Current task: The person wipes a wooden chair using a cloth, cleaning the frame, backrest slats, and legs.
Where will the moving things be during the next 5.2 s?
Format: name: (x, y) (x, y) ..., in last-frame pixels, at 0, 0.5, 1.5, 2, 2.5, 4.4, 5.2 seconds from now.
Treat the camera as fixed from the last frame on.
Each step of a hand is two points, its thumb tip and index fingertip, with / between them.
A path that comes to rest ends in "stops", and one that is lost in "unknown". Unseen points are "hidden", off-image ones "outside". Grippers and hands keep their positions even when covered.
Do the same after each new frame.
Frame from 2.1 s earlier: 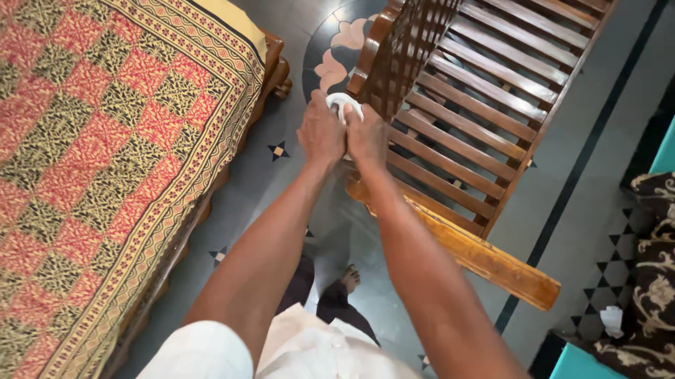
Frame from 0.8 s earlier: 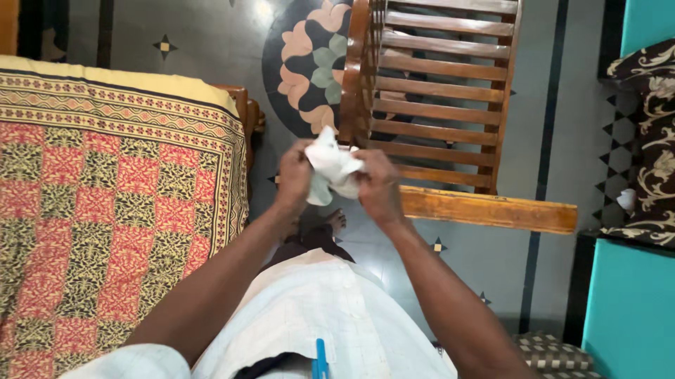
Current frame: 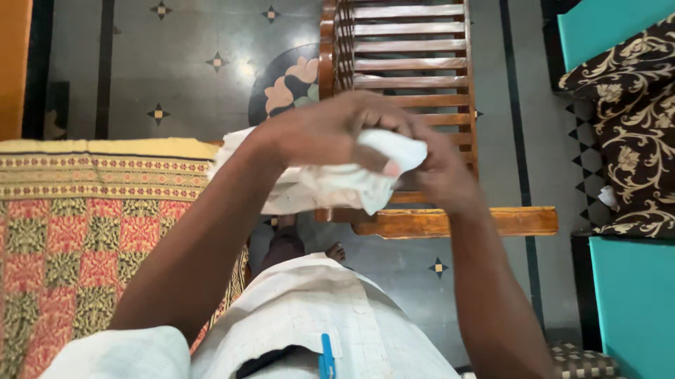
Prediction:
white cloth: (332, 181) (381, 87) (411, 111) (449, 41) (428, 57) (432, 56) (385, 49)
left hand: (384, 170)/(396, 143) outside (468, 63)/(487, 21) outside unknown
right hand: (386, 173)/(388, 124) (510, 135)/(513, 117) (450, 45)/(465, 2) outside (610, 23)/(618, 2) outside (413, 57)/(414, 19)

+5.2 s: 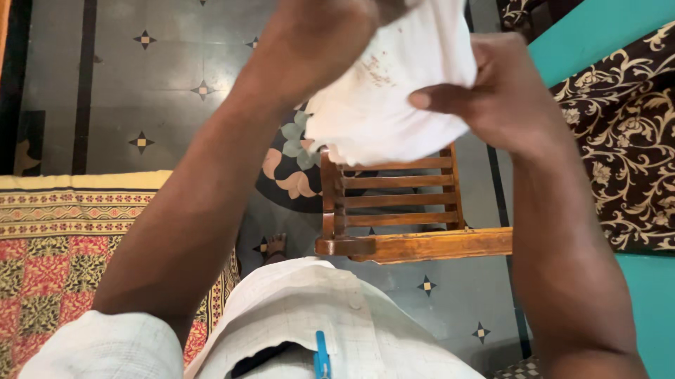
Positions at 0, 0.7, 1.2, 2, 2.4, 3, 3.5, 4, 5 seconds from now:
white cloth: (390, 95) (365, 128) (365, 121) (362, 118) (343, 152) (335, 160) (333, 196) (325, 158) (322, 130)
left hand: (404, 8)/(406, 7) (419, 29)/(402, 25) (334, 18)/(350, 17) (326, 32)/(333, 26) (366, 87)/(354, 59) (319, 144)/(301, 128) (325, 204)/(324, 188) (313, 157)/(322, 151) (313, 125)/(315, 113)
right hand: (416, 102)/(416, 67) (395, 128)/(391, 69) (398, 125)/(408, 109) (428, 120)/(433, 117) (383, 166)/(382, 163) (382, 162)/(397, 146) (335, 205)/(345, 192) (330, 159)/(326, 156) (327, 129)/(323, 129)

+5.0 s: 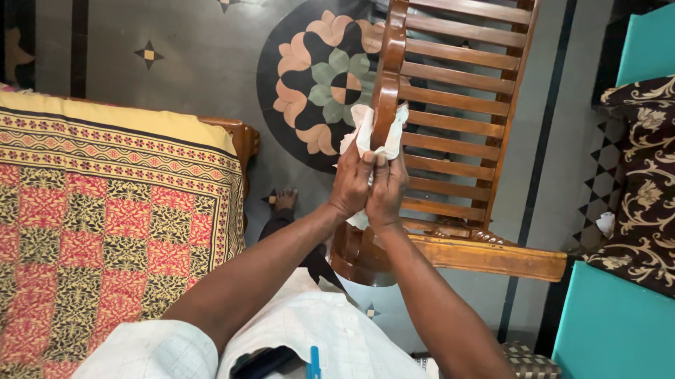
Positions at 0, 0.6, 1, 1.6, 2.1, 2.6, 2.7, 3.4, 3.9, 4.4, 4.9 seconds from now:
white cloth: (376, 151) (385, 122) (392, 104) (365, 191) (348, 243) (347, 251) (347, 249) (349, 231) (351, 222) (355, 208) (371, 175)
left hand: (369, 149)/(372, 124) (387, 85)/(388, 95) (395, 57)/(393, 66) (353, 187)/(363, 185) (351, 262)/(354, 237) (345, 276)/(347, 245) (344, 266)/(345, 248) (340, 237)/(341, 217) (344, 226)/(351, 213) (352, 208)/(358, 201) (364, 183)/(357, 154)
right hand: (383, 152)/(376, 145) (404, 90)/(392, 93) (411, 62)/(394, 72) (365, 191)/(367, 179) (350, 254)/(355, 240) (350, 267)/(354, 254) (351, 263)/(352, 256) (348, 240)/(353, 236) (353, 226)/(359, 220) (360, 212)/(361, 204) (374, 188)/(373, 181)

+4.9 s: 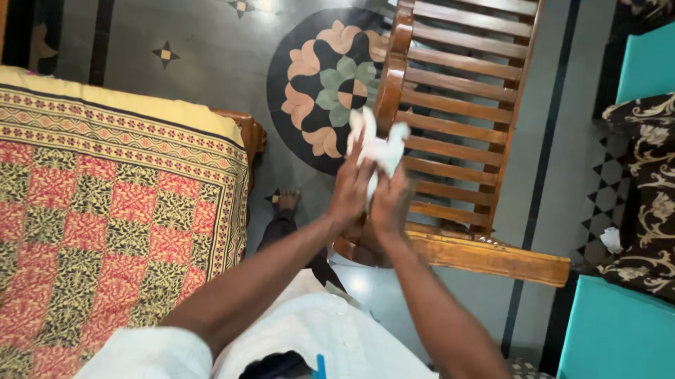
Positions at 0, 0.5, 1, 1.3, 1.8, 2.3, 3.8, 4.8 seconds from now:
white cloth: (377, 153) (370, 174) (370, 170) (382, 112) (392, 84) (390, 112) (394, 79) (384, 109)
left hand: (369, 160)/(364, 132) (360, 174)/(361, 154) (358, 174)/(358, 151) (371, 124)/(371, 106) (385, 94)/(378, 70) (384, 115)/(383, 102) (386, 100)/(382, 83) (378, 119)/(380, 107)
right hand: (380, 165)/(379, 160) (372, 184)/(372, 175) (369, 182)/(370, 175) (382, 132)/(381, 130) (396, 99)/(392, 101) (394, 121)/(392, 121) (400, 95)/(391, 100) (389, 117)/(386, 116)

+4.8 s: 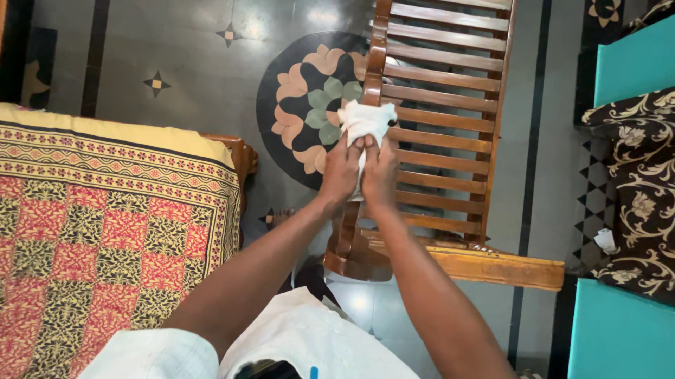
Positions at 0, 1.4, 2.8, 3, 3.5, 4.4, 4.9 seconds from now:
white cloth: (366, 126) (347, 238) (364, 117) (360, 103) (360, 89) (358, 80) (366, 69)
left hand: (360, 137)/(362, 125) (344, 254)/(348, 236) (358, 130)/(356, 110) (358, 110)/(354, 96) (358, 91)/(362, 94) (358, 80)/(356, 78) (363, 64)/(366, 68)
right hand: (371, 134)/(369, 133) (346, 251)/(347, 248) (369, 125)/(367, 122) (369, 108)/(366, 110) (369, 88)/(369, 102) (364, 75)/(363, 85) (373, 62)/(376, 78)

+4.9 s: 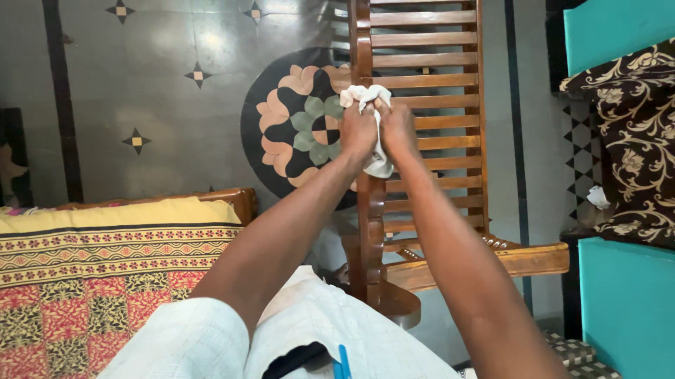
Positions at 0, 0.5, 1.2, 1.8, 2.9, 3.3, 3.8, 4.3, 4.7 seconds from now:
white cloth: (370, 107) (370, 103) (365, 105) (382, 126) (354, 88) (349, 70) (346, 36) (347, 67) (349, 91)
left hand: (368, 105)/(369, 104) (367, 96)/(368, 99) (362, 100)/(360, 101) (377, 114)/(367, 112) (352, 97)/(349, 89) (353, 84)/(350, 83) (348, 36)/(336, 22) (347, 73)/(341, 66) (349, 99)/(337, 84)
right hand: (378, 101)/(381, 113) (373, 90)/(376, 105) (369, 95)/(371, 103) (387, 117)/(378, 113) (361, 91)/(358, 91) (358, 78)/(354, 78) (348, 13)/(348, 3) (351, 66)/(364, 47) (355, 97)/(352, 93)

